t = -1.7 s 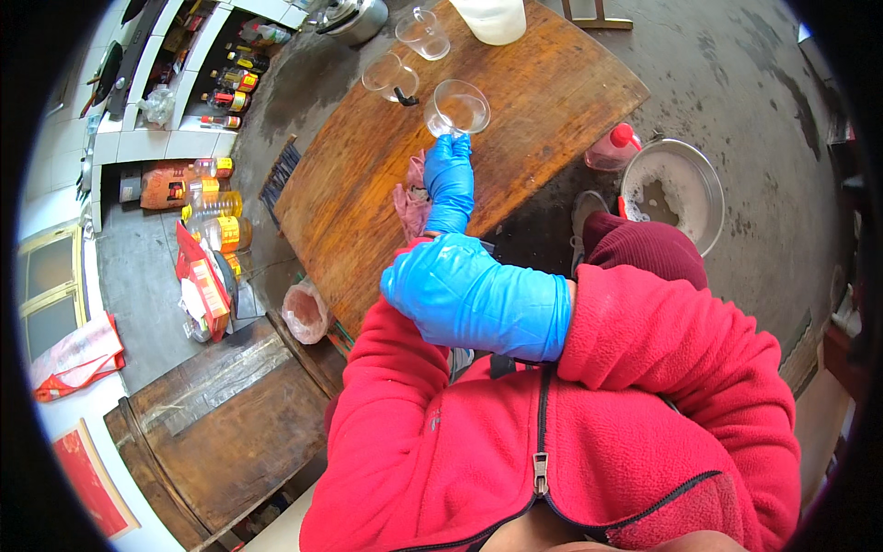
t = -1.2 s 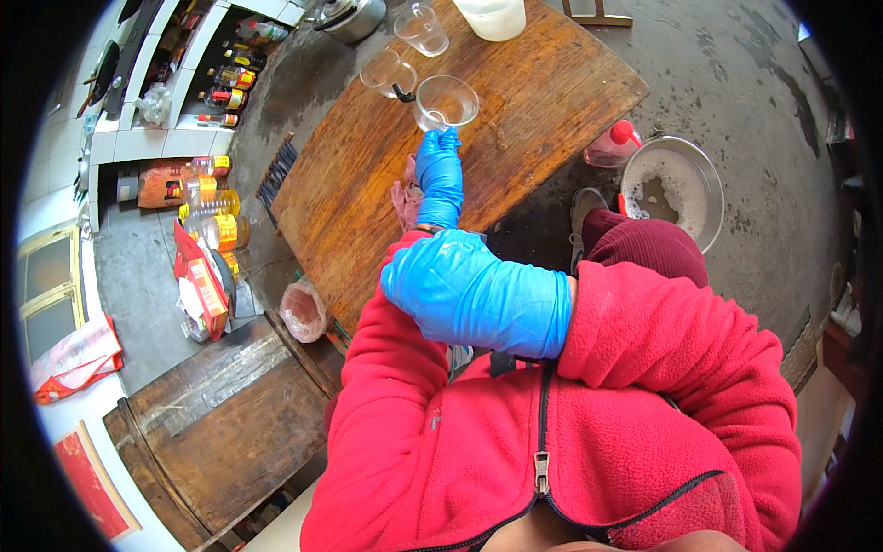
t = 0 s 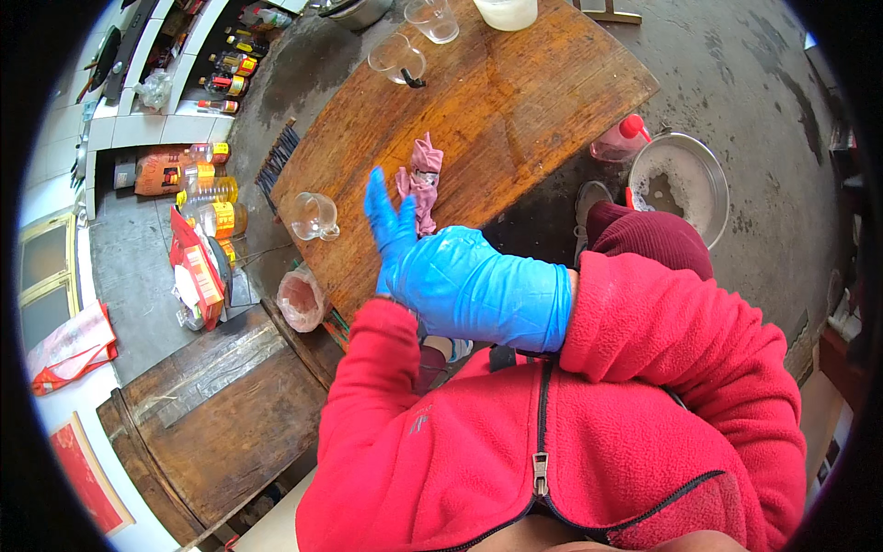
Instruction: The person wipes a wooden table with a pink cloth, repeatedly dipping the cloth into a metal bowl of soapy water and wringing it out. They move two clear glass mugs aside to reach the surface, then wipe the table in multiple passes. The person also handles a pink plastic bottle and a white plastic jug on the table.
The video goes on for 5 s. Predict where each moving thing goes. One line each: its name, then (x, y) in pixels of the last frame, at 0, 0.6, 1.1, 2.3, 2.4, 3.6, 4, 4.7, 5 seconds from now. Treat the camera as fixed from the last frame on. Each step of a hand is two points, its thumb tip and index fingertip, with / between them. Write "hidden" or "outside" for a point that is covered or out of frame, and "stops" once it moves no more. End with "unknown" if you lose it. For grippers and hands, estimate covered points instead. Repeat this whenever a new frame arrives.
pink cloth: (421, 182) (520, 129) (480, 150) (495, 156) (495, 156) (495, 156) (495, 156) (493, 168) (580, 125)
pink pump bottle: (620, 141) (620, 141) (620, 141) (620, 141) (620, 141) (636, 119) (678, 104) (680, 96) (680, 96)
left hand: (398, 201)/(371, 187) (516, 137)/(518, 128) (471, 137)/(468, 115) (401, 240)/(386, 218) (405, 241)/(387, 217) unknown
right hand: (423, 299)/(425, 283) (443, 303)/(443, 290) (437, 276)/(442, 269) (505, 189)/(468, 158) (489, 196)/(448, 169) (658, 113)/(654, 106) (702, 95)/(701, 84) (496, 167)/(486, 117) (575, 107)/(571, 87)

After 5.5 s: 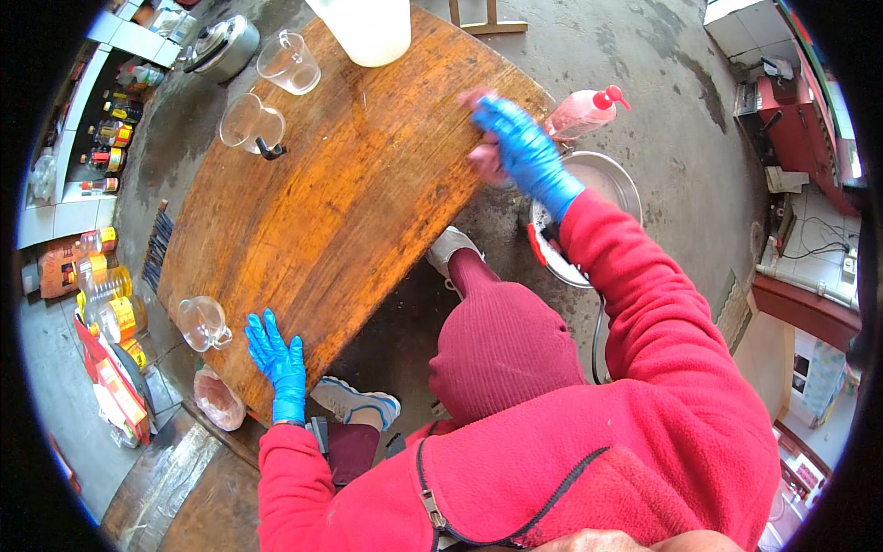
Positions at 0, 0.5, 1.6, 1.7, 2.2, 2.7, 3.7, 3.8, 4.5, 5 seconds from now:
pink cloth: (484, 141) (494, 143) (417, 139) (472, 75) (368, 164) (346, 145) (475, 62) (472, 71) (437, 179) (488, 137)
right hand: (488, 121)/(478, 106) (498, 140)/(494, 117) (416, 118)/(408, 122) (458, 52)/(451, 69) (340, 169)/(320, 134) (342, 163)/(322, 131) (439, 67)/(429, 69) (443, 71)/(432, 74) (443, 197)/(424, 179) (485, 150)/(473, 127)

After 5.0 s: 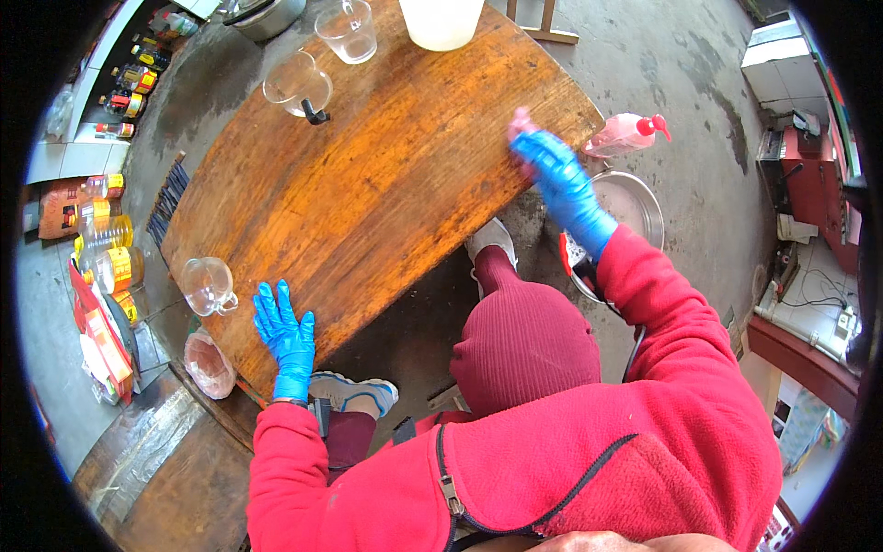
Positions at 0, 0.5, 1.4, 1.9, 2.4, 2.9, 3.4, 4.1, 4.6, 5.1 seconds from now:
glass mug with black handle: (298, 86) (298, 86) (298, 86) (298, 86) (298, 86) (298, 86) (298, 86) (298, 86) (305, 91) (230, 210)
pink cloth: (521, 141) (508, 86) (428, 171) (457, 181) (267, 363) (423, 193) (299, 286) (425, 176) stops
left hand: (309, 314)/(278, 283) (308, 313)/(277, 283) (309, 311)/(280, 278) (474, 217)/(468, 180) (257, 350)/(244, 344) (433, 213)/(426, 170) (298, 277)/(287, 270) (325, 115)/(310, 117) (316, 113)/(340, 121) (238, 238)/(261, 242)
right hand: (532, 155)/(523, 129) (510, 93)/(499, 80) (448, 195)/(426, 169) (509, 145)/(500, 116) (505, 143)/(497, 117) (510, 143)/(501, 118) stops

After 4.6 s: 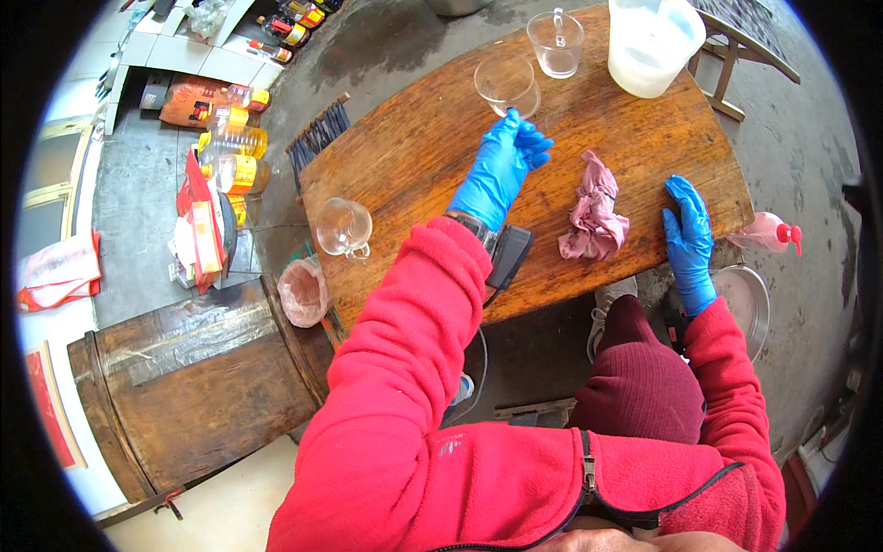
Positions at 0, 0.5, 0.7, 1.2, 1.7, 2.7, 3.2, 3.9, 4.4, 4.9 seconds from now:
glass mug with black handle: (506, 87) (398, 169) (387, 183) stops
pink cloth: (593, 210) (593, 210) (593, 210) (593, 210) (593, 210) (606, 200) (460, 106) (319, 180) (500, 74) (453, 108)
left hand: (507, 110)/(528, 127) (393, 196)/(414, 209) (384, 210)/(406, 219) (398, 220)/(402, 213) (222, 361)/(217, 338) (294, 365)/(296, 353) (358, 263)/(328, 242) (358, 261)/(323, 244) (351, 261)/(323, 244) (345, 262)/(321, 244)
right hand: (670, 211)/(673, 185) (670, 212)/(671, 187) (670, 211)/(671, 187) (670, 211)/(671, 187) (662, 199)/(665, 174) (603, 233)/(617, 164) (460, 109)/(448, 82) (315, 177)/(329, 175) (501, 71)/(483, 53) (483, 112)/(459, 94)

